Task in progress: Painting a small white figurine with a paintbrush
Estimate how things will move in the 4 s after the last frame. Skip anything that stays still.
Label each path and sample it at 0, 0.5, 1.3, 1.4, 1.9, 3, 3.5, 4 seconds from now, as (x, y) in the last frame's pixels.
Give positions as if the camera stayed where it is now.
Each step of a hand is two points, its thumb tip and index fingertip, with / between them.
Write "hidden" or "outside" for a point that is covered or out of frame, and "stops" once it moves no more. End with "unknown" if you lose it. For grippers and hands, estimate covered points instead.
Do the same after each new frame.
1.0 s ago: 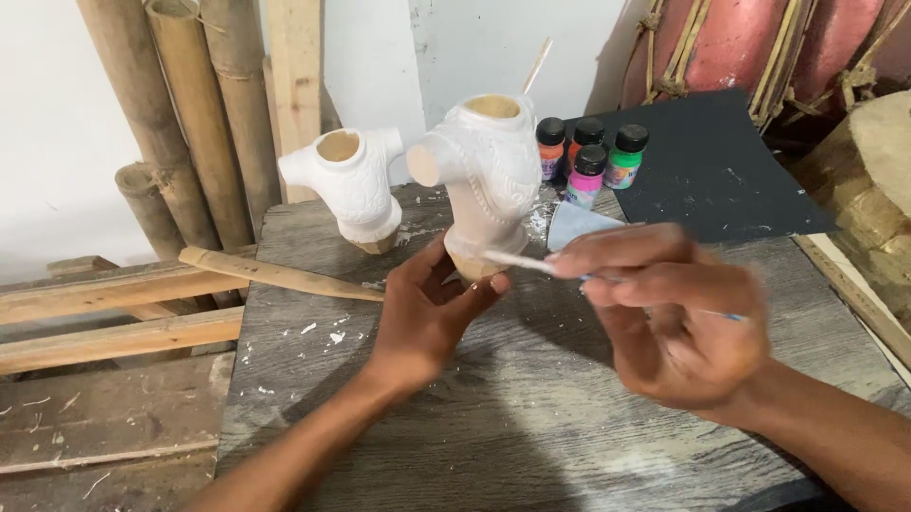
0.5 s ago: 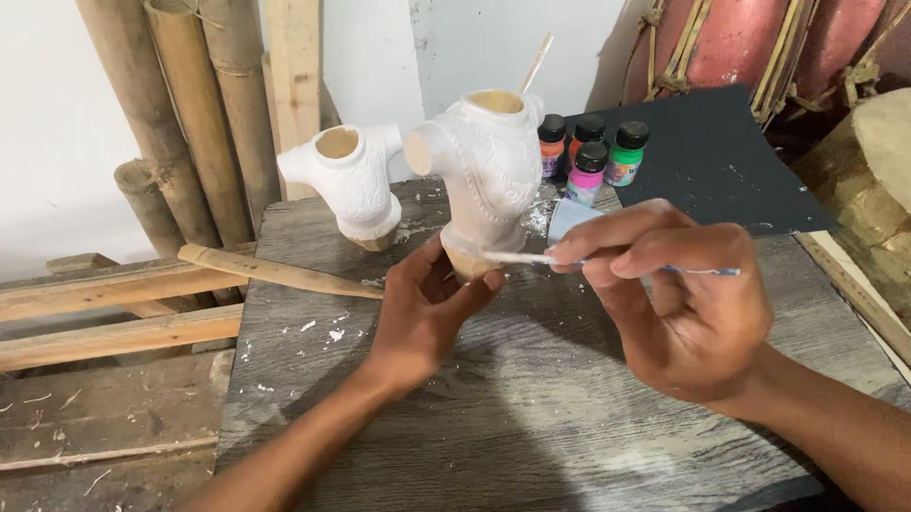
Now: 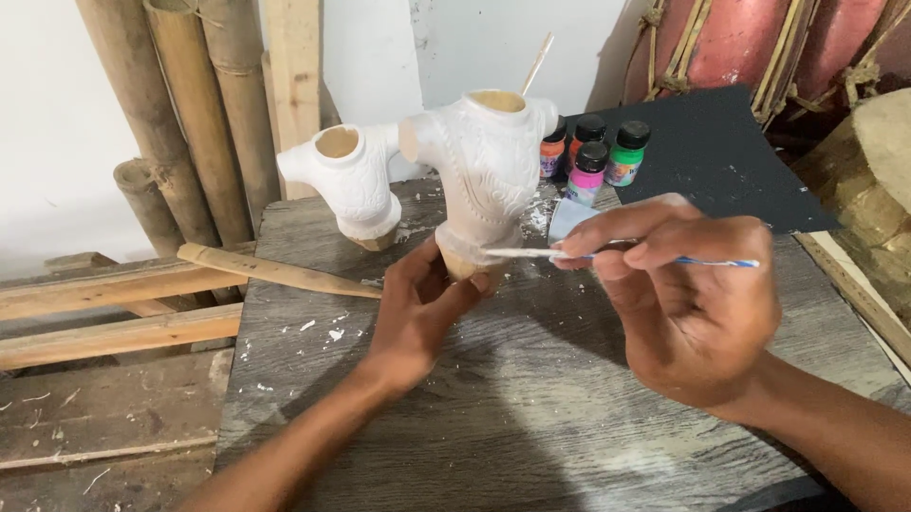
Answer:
large white torso figurine: (483, 181) (469, 183) (507, 182) (509, 182) (504, 177) (490, 180) stops
thin blue and white paintbrush: (619, 257) (612, 251) (621, 267) (638, 264) (626, 262) (635, 278) (622, 275) (628, 256)
left hand: (491, 276)/(494, 256) (495, 279)/(496, 252) (513, 290)/(504, 237) (513, 289)/(503, 232) (511, 286)/(500, 229) (507, 284)/(484, 239) stops
right hand: (612, 262)/(646, 258) (609, 256)/(641, 245) (616, 268)/(654, 266) (623, 265)/(661, 265) (623, 262)/(655, 260) (619, 289)/(627, 286) (621, 289)/(619, 286) (621, 267)/(648, 259)

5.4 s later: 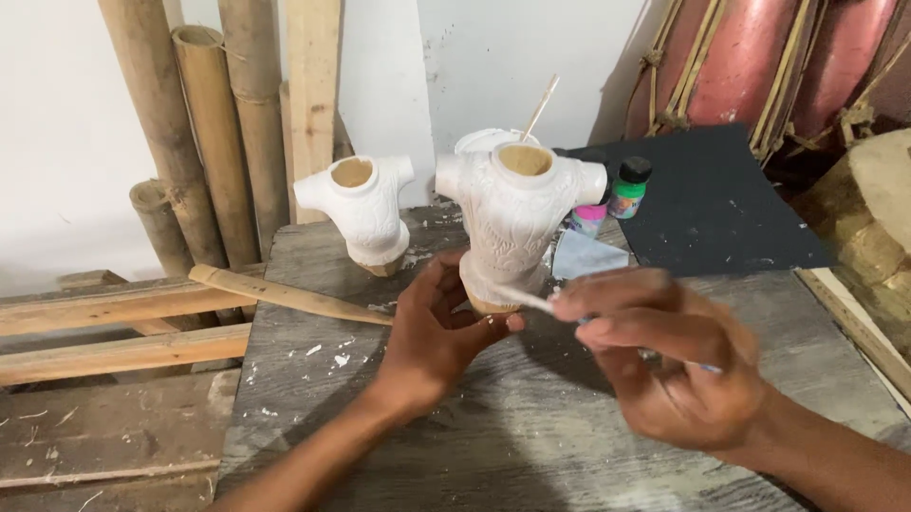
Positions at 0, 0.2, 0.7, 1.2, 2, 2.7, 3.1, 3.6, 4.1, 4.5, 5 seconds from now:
large white torso figurine: (514, 223) (514, 222) (511, 225) (510, 224) (516, 224) (501, 224) (509, 219) (514, 220) (510, 219) (502, 215) (489, 215)
thin blue and white paintbrush: (609, 329) (600, 338) (587, 345) (615, 332) (626, 348) (625, 340) (622, 327) (622, 325) (610, 335) (613, 329) (594, 339)
right hand: (602, 343)/(603, 329) (595, 352)/(601, 341) (585, 362)/(589, 356) (603, 346)/(601, 332) (613, 354)/(620, 341) (616, 349)/(615, 338) (614, 335)/(616, 328) (617, 340)/(616, 328) (608, 350)/(598, 335) (610, 346)/(605, 331) (589, 343)/(588, 342)

